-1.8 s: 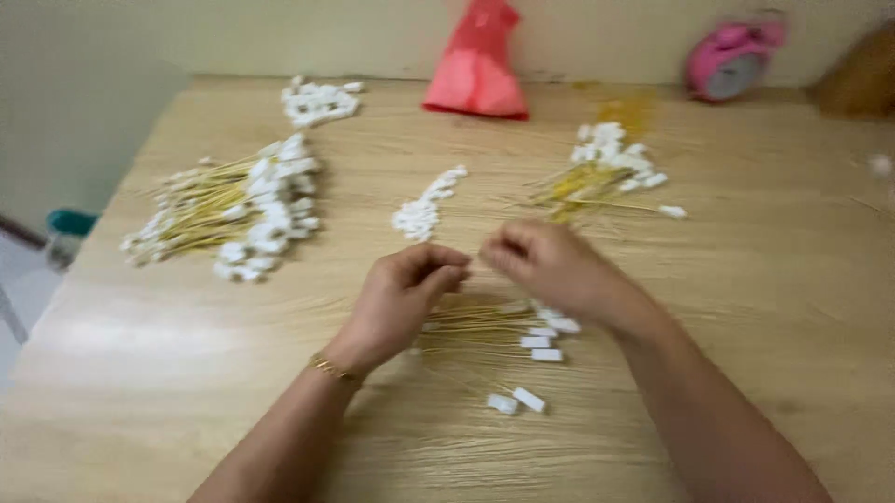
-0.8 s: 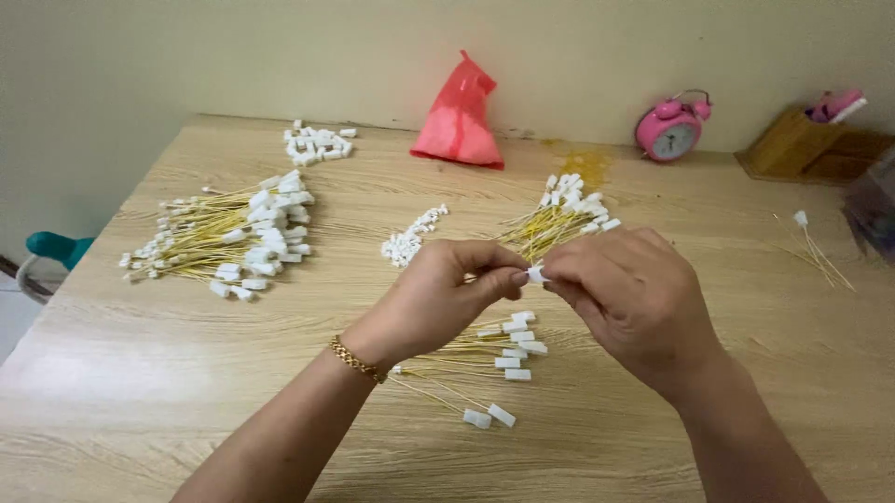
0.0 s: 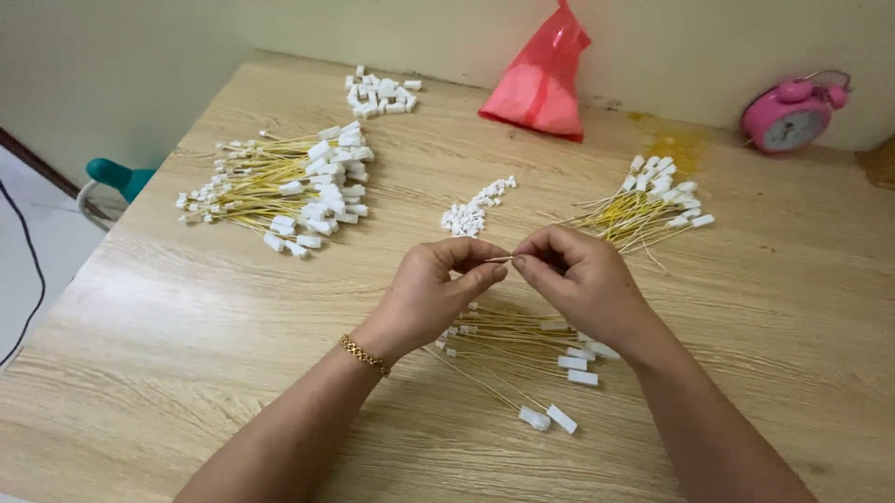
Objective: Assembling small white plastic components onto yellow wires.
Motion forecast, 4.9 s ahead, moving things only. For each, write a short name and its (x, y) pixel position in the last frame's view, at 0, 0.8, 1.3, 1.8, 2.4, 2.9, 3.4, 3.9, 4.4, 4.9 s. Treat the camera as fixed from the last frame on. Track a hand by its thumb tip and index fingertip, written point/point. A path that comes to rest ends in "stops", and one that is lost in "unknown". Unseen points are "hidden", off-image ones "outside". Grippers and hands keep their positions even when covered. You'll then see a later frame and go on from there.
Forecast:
yellow wire with white plug: (538, 260) (544, 260) (550, 257) (549, 261) (567, 256) (578, 260) (565, 262) (547, 268) stops
small white plastic connector: hidden hidden hidden hidden hidden hidden (491, 249) (498, 261) stops
left hand: (502, 269)/(506, 264) (498, 261)/(501, 262) (494, 258)/(506, 248) (498, 261)/(503, 262) (438, 217)/(443, 201) (479, 239)/(473, 231) (484, 242)/(486, 241) (480, 254)/(497, 250) stops
right hand: (520, 265)/(520, 262) (525, 263)/(520, 262) (526, 260)/(523, 262) (524, 263)/(521, 265) (530, 253)/(531, 257) (534, 253)/(535, 259) (531, 259)/(529, 263) (519, 266)/(519, 270) stops

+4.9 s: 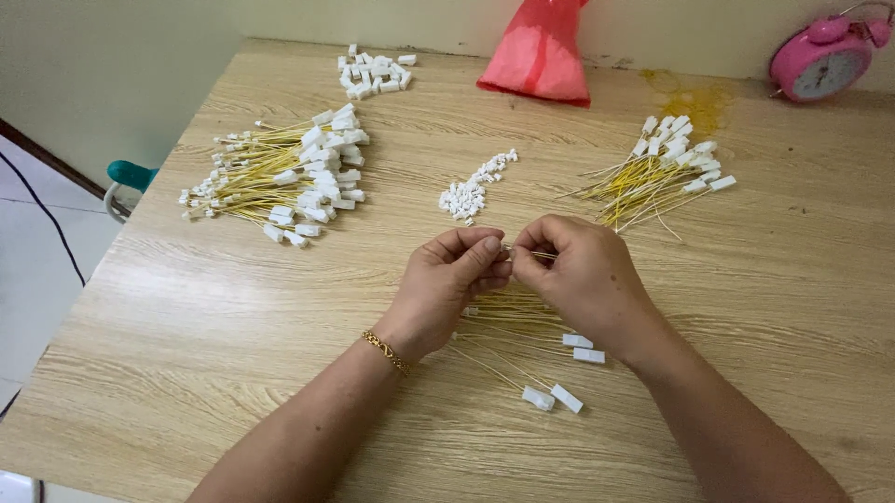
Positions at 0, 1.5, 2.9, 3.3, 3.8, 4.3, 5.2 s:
yellow wire with white plug: hidden hidden (614, 224) (573, 224) (538, 246) stops
left hand: (488, 242)/(499, 238) (483, 255)/(490, 252) (564, 240)/(574, 223) (519, 246)/(525, 244) (495, 251)/(500, 246) (496, 251)/(503, 245) (491, 244)/(494, 246)
right hand: (515, 255)/(524, 252) (635, 173)/(635, 169) (668, 214)/(695, 234) (605, 235)/(615, 203) (513, 247)/(516, 244) (520, 244)/(521, 249) (513, 249)/(512, 248)

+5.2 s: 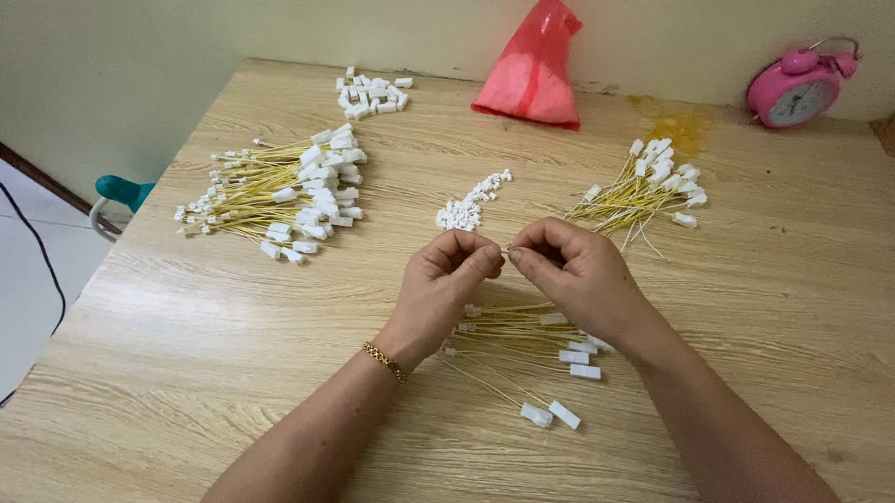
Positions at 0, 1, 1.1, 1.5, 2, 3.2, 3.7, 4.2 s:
left hand: (493, 252)/(496, 255) (492, 249)/(503, 257) (490, 248)/(503, 257) (490, 249)/(502, 256) (435, 208)/(446, 212) (468, 254)/(482, 251) stops

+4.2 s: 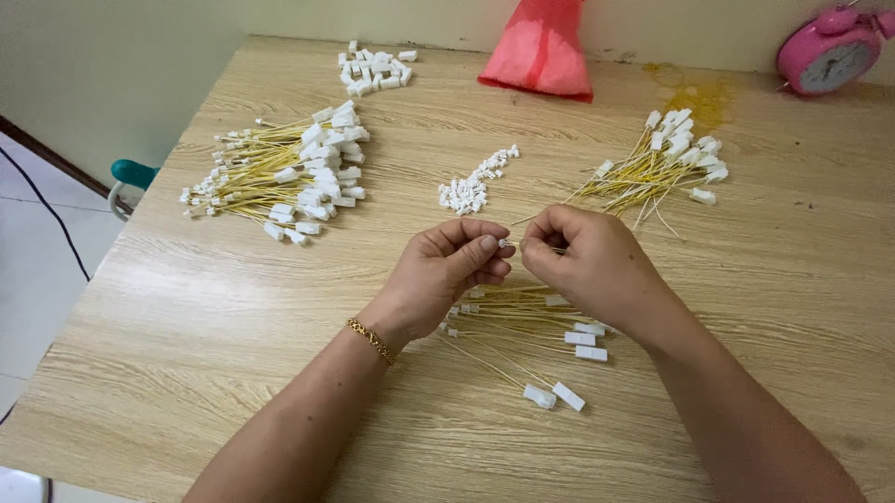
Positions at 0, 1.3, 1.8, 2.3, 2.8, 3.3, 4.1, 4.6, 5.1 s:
yellow wire with white plug: (670, 189) (661, 185) (634, 198) (571, 253) (515, 250) (531, 242) (530, 243) (532, 247) (559, 240)
left hand: (485, 239)/(503, 234) (487, 284)/(481, 284) (565, 230)/(558, 178) (501, 255)/(497, 262) (488, 247)/(480, 244) (479, 234)/(495, 240) (484, 241)/(493, 239) (483, 245)/(486, 252) (446, 213)/(451, 200)
right hand: (526, 248)/(531, 251) (691, 201)/(697, 193) (680, 205)/(690, 184) (649, 238)/(660, 220) (517, 257)/(520, 213) (517, 242)/(519, 241) (516, 242)/(514, 245) (508, 253)/(507, 244) (524, 240)/(526, 245)

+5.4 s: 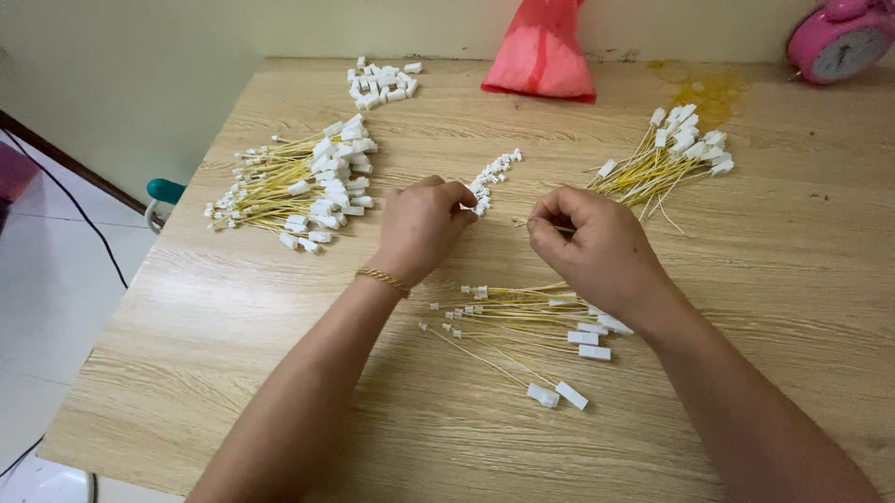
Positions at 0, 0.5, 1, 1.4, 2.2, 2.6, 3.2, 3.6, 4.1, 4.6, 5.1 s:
yellow wire with white plug: (559, 228) (559, 231) (554, 234) (552, 238) (547, 247) (547, 249) (542, 250) (552, 248) (547, 250) (542, 251) hidden
yellow wire with white plug: (580, 189) (580, 189) (580, 189) (580, 189) (580, 189) (580, 189) (580, 189) (580, 189) (580, 189) (580, 189) (566, 203)
small white plastic connector: hidden hidden hidden (472, 221) (501, 247) (507, 247) (502, 244) (494, 243) (501, 247) (506, 253) hidden
left hand: (473, 214)/(471, 205) (475, 219)/(466, 215) (462, 213)/(456, 207) (469, 229)/(467, 218) (488, 252)/(496, 243) (494, 250)/(506, 251) (491, 244)/(497, 243) (483, 245)/(494, 229) (486, 248)/(500, 240) (492, 253)/(504, 245) (485, 261)/(500, 246)
right hand: (533, 227)/(537, 230) (533, 230)/(537, 235) (529, 234)/(532, 237) (524, 238)/(527, 243) (521, 248)/(521, 250) (518, 250)/(520, 252) (512, 249)/(513, 249) (526, 247)/(526, 251) (520, 249)/(525, 254) (515, 251)/(518, 256) (596, 171)/(597, 165)

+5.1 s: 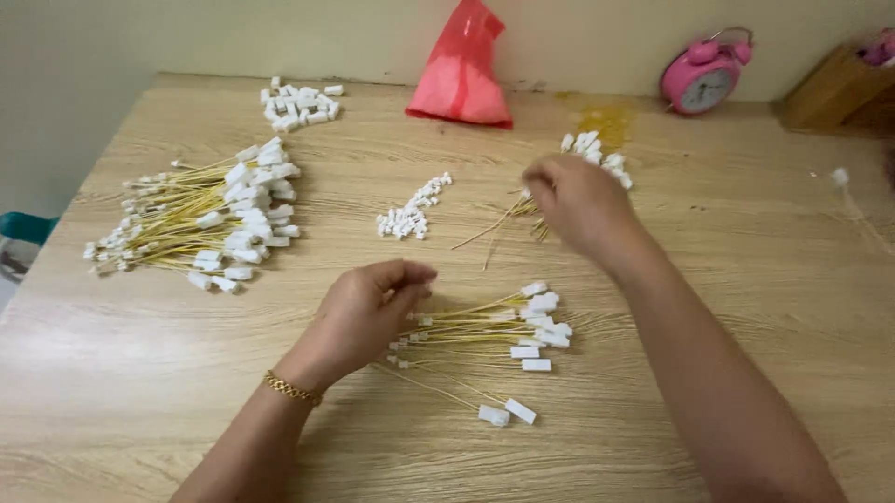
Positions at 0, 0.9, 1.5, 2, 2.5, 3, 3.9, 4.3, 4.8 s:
yellow wire with white plug: (496, 224) (475, 255) (481, 270) (475, 265) (477, 274) (472, 269) (493, 256) (488, 268) (481, 272)
small white plastic connector: hidden hidden hidden hidden hidden hidden (391, 270) (410, 266) (427, 265)
left hand: (422, 287)/(435, 270) (489, 272)/(478, 231) (438, 281)/(442, 280) (427, 280)/(431, 267) (430, 279)/(432, 275) (426, 273)/(431, 273) (368, 253)/(361, 239) (406, 269)/(398, 264) (413, 264)/(425, 253)
right hand: (521, 191)/(521, 185) (512, 260)/(510, 234) (462, 282)/(457, 264) (456, 271)/(457, 271) (457, 279)/(456, 276) (450, 276)/(447, 272) (466, 255)/(469, 258) (462, 266)/(467, 271) (455, 274)/(461, 278)

